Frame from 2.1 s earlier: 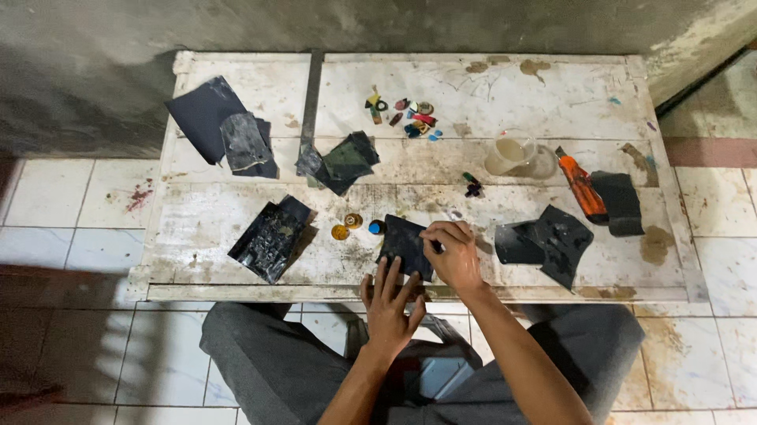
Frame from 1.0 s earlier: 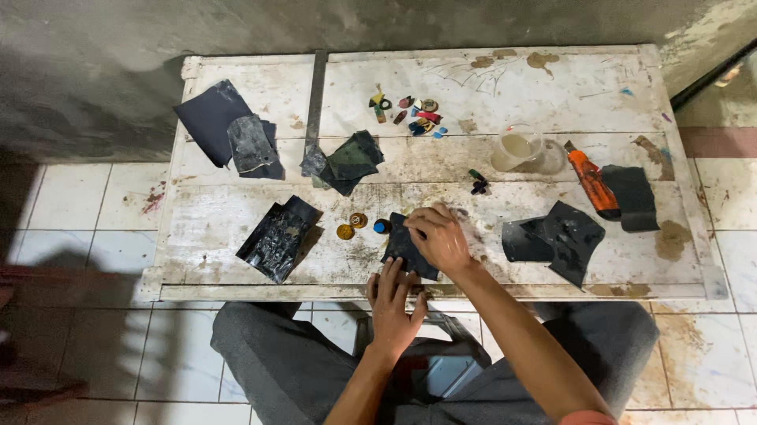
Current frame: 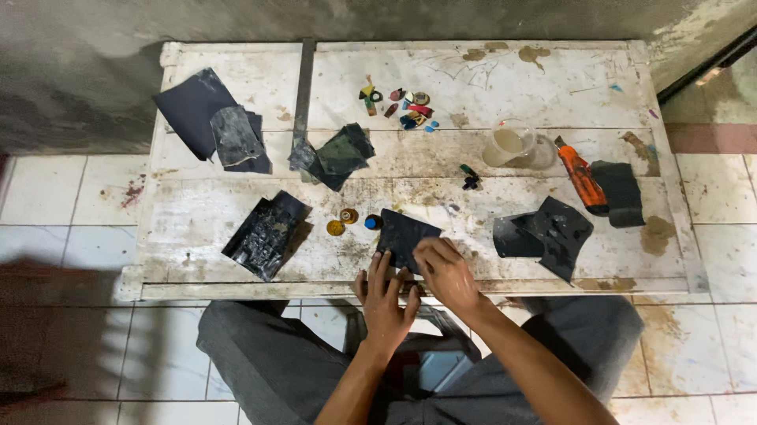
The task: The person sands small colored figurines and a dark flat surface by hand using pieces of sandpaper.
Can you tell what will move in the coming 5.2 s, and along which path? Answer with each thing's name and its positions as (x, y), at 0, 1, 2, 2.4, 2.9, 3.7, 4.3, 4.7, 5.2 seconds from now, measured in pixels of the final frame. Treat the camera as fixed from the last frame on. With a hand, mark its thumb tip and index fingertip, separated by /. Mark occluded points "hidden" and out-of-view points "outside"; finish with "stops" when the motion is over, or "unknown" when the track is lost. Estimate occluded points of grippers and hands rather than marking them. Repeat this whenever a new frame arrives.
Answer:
right hand: (419, 254)/(418, 259) (422, 268)/(423, 275) (421, 254)/(424, 259) (419, 231)/(420, 236) (422, 230)/(423, 234) (417, 266)/(419, 272) (419, 254)/(423, 259) (419, 266)/(420, 272) (418, 267)/(418, 270)

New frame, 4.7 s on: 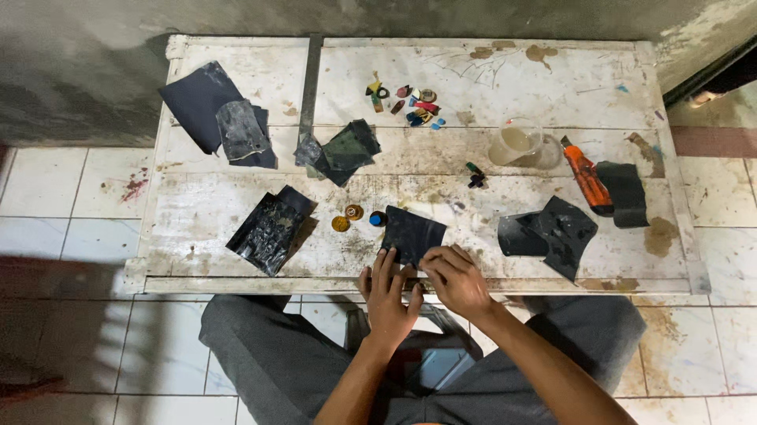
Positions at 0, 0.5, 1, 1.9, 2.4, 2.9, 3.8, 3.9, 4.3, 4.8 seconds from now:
small flat orange piece: hidden hidden hidden (424, 241) (424, 240) (424, 237) (424, 232) (424, 226) (421, 225) (420, 236)
right hand: (423, 264)/(423, 270) (421, 265)/(421, 268) (422, 264)/(423, 268) (424, 243)/(426, 228) (443, 239)/(439, 221) (421, 263)/(421, 266) (431, 238)/(423, 234) (436, 229)/(432, 223) (432, 220)/(428, 217) (421, 239)/(421, 236)

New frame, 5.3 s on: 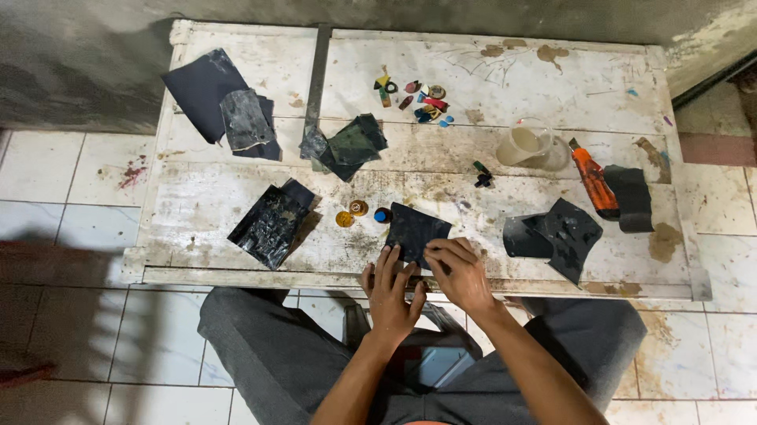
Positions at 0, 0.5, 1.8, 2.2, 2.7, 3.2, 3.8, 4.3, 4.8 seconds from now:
round blue-topped piece: (382, 215) (382, 215) (382, 215) (381, 187) (381, 185) (381, 185) (370, 194) stops
left hand: (422, 280)/(418, 266) (422, 281)/(417, 266) (420, 248)/(409, 223) (420, 248)/(410, 198) (420, 252)/(411, 198) (421, 256)/(411, 199) (421, 254)/(402, 215) (436, 286)/(416, 253) (436, 285)/(416, 251)
right hand: (428, 257)/(426, 256) (425, 270)/(423, 275) (432, 255)/(434, 262) (422, 219)/(427, 227) (416, 212)/(422, 219) (422, 229)/(425, 235) (430, 250)/(432, 257) (412, 205)/(411, 217) (430, 229)/(423, 239)

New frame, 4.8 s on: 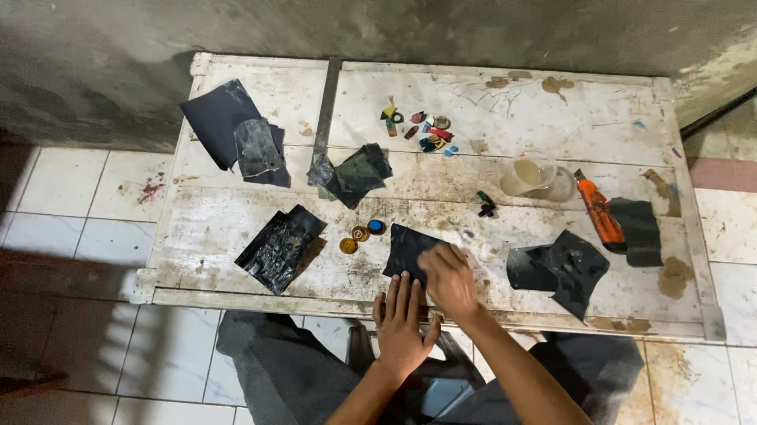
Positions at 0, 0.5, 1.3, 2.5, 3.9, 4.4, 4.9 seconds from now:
left hand: (438, 316)/(418, 281) (442, 315)/(423, 280) (439, 314)/(439, 289) (447, 323)/(441, 289) (437, 319)/(434, 289) stops
right hand: (433, 259)/(426, 268) (445, 278)/(439, 292) (436, 250)/(430, 256) (426, 244)/(425, 254) (442, 249)/(439, 260) (442, 242)/(436, 248) (443, 244)/(437, 249)

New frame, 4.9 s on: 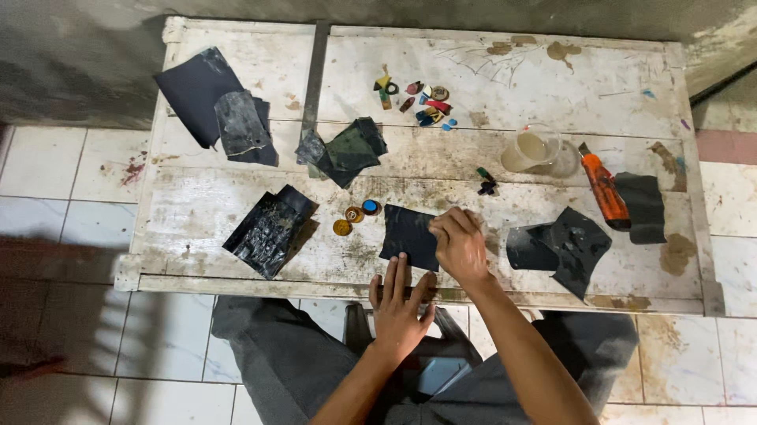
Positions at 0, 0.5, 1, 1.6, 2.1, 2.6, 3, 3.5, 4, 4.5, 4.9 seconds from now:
left hand: (434, 299)/(430, 272) (433, 300)/(424, 267) (433, 300)/(426, 270) (435, 298)/(428, 268) (436, 298)/(427, 268) (430, 303)/(427, 270) (429, 304)/(426, 270) (449, 305)/(429, 262) (434, 284)/(426, 272) (427, 284)/(420, 268) (424, 287)/(415, 267)
right hand: (439, 224)/(433, 230) (435, 231)/(430, 238) (437, 250)/(430, 260) (439, 256)/(437, 265) (443, 262)/(432, 267) (427, 216)/(421, 222) (422, 234)/(416, 244) (429, 225)/(424, 234) (440, 236)/(439, 246) (442, 255)/(442, 261) (443, 253)/(437, 260)

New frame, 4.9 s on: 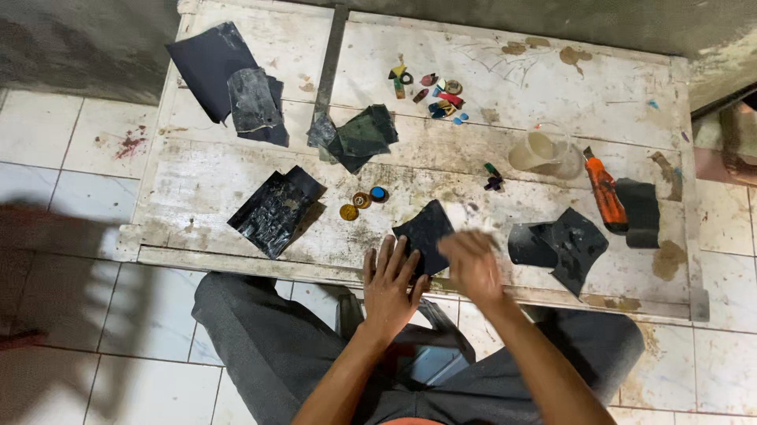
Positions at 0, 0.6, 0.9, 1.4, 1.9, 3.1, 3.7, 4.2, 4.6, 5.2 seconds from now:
right hand: (446, 245)/(439, 251) (443, 250)/(437, 257) (444, 228)/(435, 235) (440, 251)/(434, 257) (444, 267)/(435, 272) (438, 265)/(436, 277) (438, 245)/(430, 245) (432, 261)/(422, 264) (426, 253)/(420, 255) (418, 256)/(417, 265)

